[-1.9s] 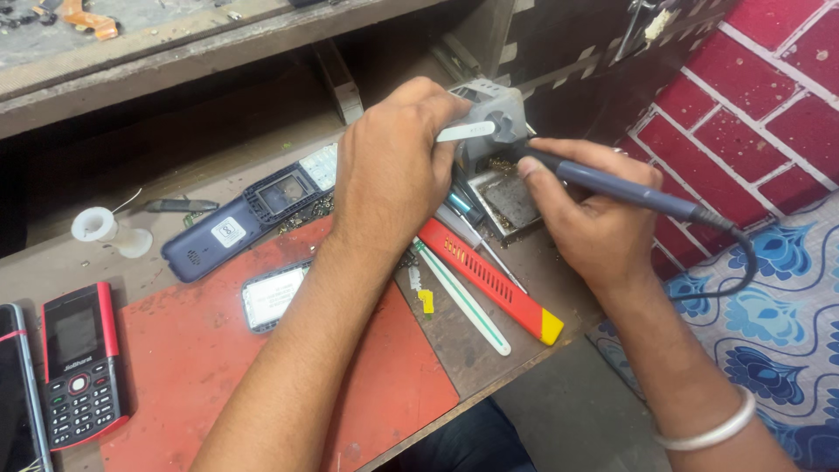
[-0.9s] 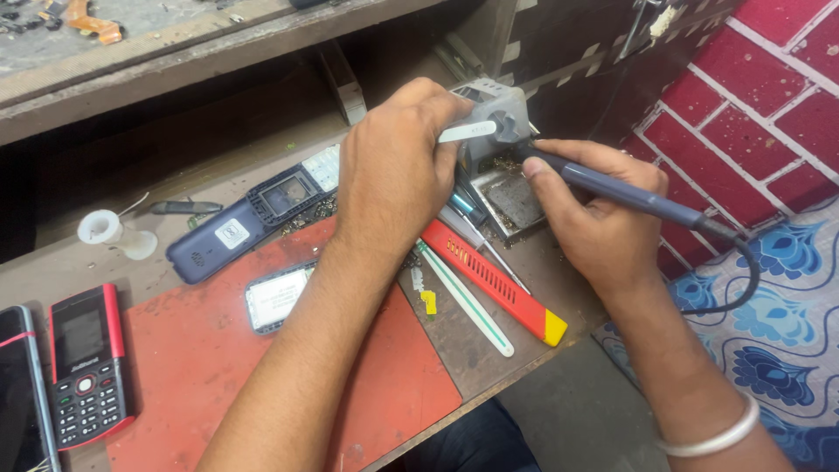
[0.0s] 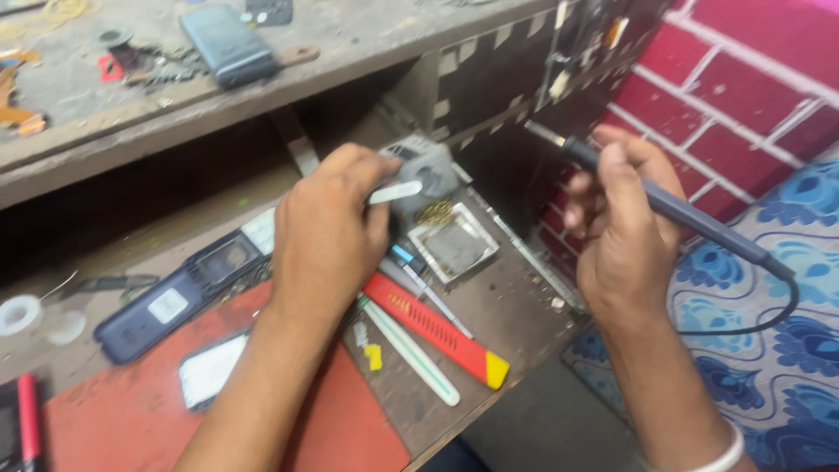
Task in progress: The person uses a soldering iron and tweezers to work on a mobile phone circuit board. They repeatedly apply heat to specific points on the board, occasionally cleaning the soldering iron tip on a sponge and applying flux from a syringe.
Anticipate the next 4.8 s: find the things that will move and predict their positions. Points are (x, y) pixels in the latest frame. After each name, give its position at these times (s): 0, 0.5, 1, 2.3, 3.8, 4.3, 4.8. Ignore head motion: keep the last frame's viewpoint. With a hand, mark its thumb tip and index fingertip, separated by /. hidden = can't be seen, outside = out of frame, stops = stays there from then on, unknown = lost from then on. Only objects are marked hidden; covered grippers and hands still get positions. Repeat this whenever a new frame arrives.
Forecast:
blue-grey soldering iron: (662, 201) outside outside hidden (526, 228) (520, 230) (532, 229)
silver tweezers: (379, 195) (369, 205) (367, 209) (381, 200) stops
left hand: (381, 192)/(396, 167) (375, 211)/(391, 171) (370, 214)/(391, 172) (381, 201)/(394, 170) stops
right hand: (618, 152)/(600, 140) outside outside (838, 88)/(789, 84) (448, 218)/(451, 203) stops

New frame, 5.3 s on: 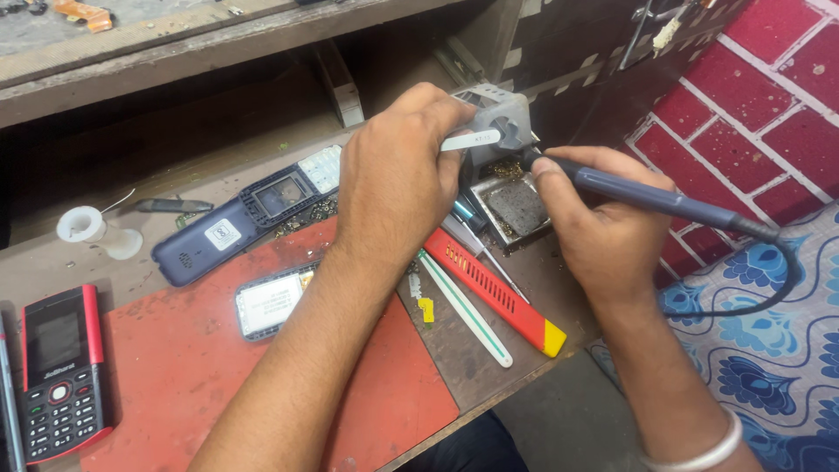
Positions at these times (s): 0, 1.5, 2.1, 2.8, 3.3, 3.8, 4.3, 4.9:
blue-grey soldering iron: (636, 194) (611, 204) (614, 203) (625, 200) (648, 192) (658, 188) (612, 188) (615, 195)
right hand: (544, 165)/(545, 154) (523, 178)/(524, 161) (530, 172)/(530, 161) (530, 173)/(528, 161) (559, 166)/(552, 164) (574, 165)/(563, 167) (528, 161)/(529, 151) (532, 166)/(532, 154)

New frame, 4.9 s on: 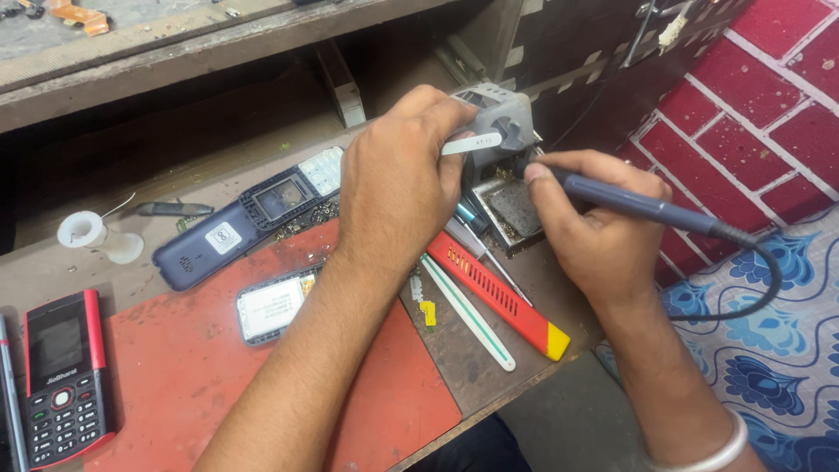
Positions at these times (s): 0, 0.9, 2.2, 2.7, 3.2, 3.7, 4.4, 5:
blue-grey soldering iron: (619, 199) (695, 189) (506, 248) (495, 255) stops
silver tweezers: (452, 147) (454, 148) (81, 228) (205, 284) (203, 302) stops
white solder wire spool: (100, 239) (100, 239) (111, 239) (268, 283) (283, 304) stops
left hand: (451, 144)/(469, 119) (452, 145)/(470, 118) (123, 233)/(94, 205) (265, 287)/(261, 243) (286, 306)/(279, 260) stops
right hand: (534, 169)/(534, 158) (638, 162)/(631, 172) (446, 238)/(423, 219) (449, 246)/(426, 238) (450, 243)/(430, 238) (449, 247)/(429, 239) (446, 248)/(427, 239) (444, 249)/(422, 241)

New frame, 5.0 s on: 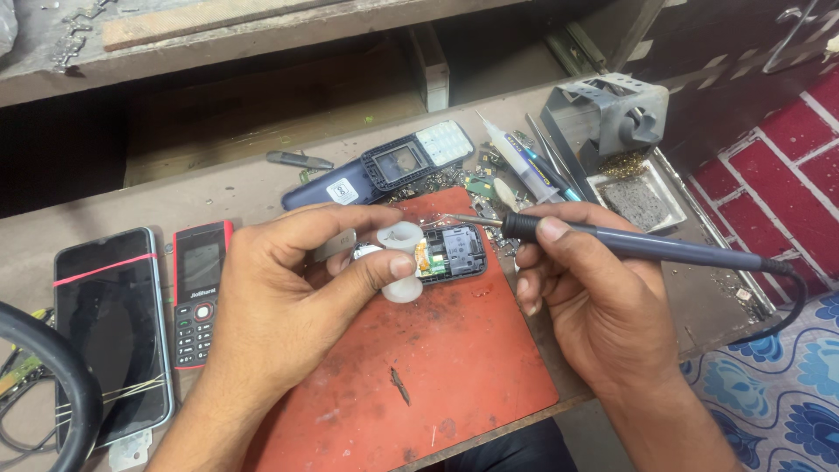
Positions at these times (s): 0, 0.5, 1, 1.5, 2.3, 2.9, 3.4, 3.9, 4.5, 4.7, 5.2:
blue-grey soldering iron: (613, 243) (615, 242) (612, 243) (615, 252) (608, 262) (600, 264) (596, 267) stops
silver tweezers: (333, 245) (272, 206) (221, 181) (292, 170) (365, 284) (359, 237) (387, 260) (379, 270) (378, 235) (335, 204) (356, 204)
white solder wire spool: (401, 261) (334, 203) (251, 183) (249, 183) stops
left hand: (404, 261)/(396, 219) (337, 210)/(323, 167) (253, 183)/(229, 150) (294, 187)/(320, 165) (366, 288)/(358, 256) (381, 260)/(378, 237) (408, 269)/(396, 243) (400, 265)/(397, 249) (393, 243)/(389, 227) (370, 227)/(368, 210) (373, 221)/(367, 228)
right hand: (559, 228)/(533, 218) (561, 229)/(534, 217) (556, 229)/(530, 217) (548, 239)/(526, 211) (533, 250)/(514, 223) (529, 251)/(510, 224) (520, 256)/(505, 227) (509, 261)/(501, 227) (512, 260)/(500, 231) unknown

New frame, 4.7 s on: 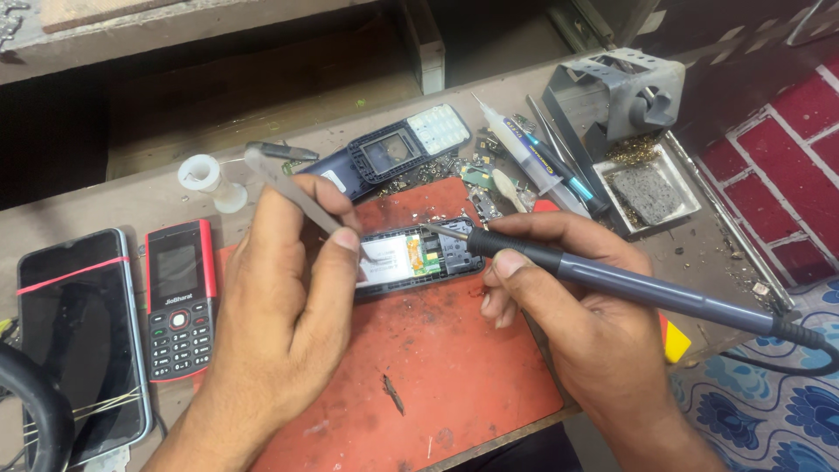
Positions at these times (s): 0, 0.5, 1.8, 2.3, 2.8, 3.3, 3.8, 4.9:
blue-grey soldering iron: (594, 274) (597, 273) (591, 273) (592, 297) (588, 299) (588, 298) (594, 299) (590, 292)
silver tweezers: (312, 208) (336, 208) (352, 204) stops
left hand: (351, 233)/(349, 214) (355, 226)/(348, 234) (371, 218)/(369, 215) stops

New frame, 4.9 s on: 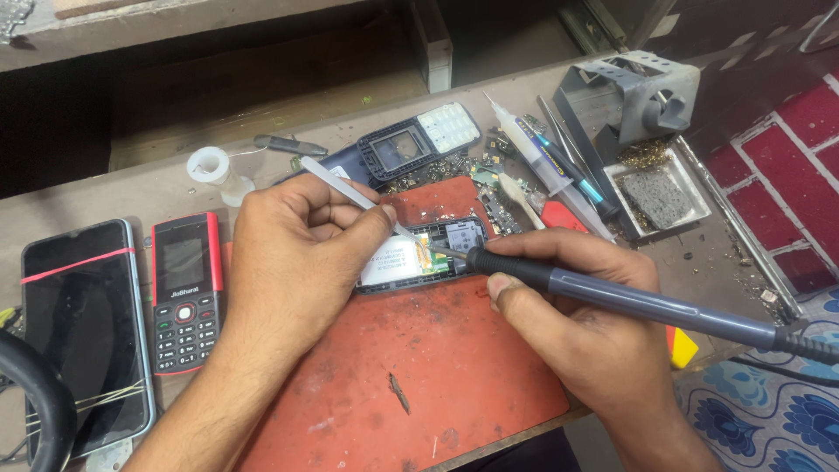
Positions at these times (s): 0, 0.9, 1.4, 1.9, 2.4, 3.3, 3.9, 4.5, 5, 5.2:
blue-grey soldering iron: (600, 294) (607, 298) (635, 294) (748, 267) outside outside (647, 295) (641, 299) stops
silver tweezers: (361, 199) (361, 200) (357, 199) (343, 162) (514, 161) (401, 182) (307, 200) (299, 199) stops
flux syringe: (540, 161) (540, 161) (540, 161) (540, 161) (566, 184) (431, 25) (365, 149) (364, 159) stops
left hand: (383, 217)/(379, 213) (383, 218)/(379, 214) (383, 215)/(378, 214) (367, 184)/(383, 174) (519, 155)/(541, 134) (433, 75)/outside (383, 172)/(263, 3) (383, 173)/(277, 43) (382, 175)/(276, 55) (384, 171)/(276, 48)
right hand: (500, 284)/(491, 251) (505, 290)/(493, 260) (533, 277)/(522, 246) (694, 237)/(671, 241) outside (812, 249)/(753, 239) (563, 269)/(540, 254) (551, 270)/(534, 264) stops

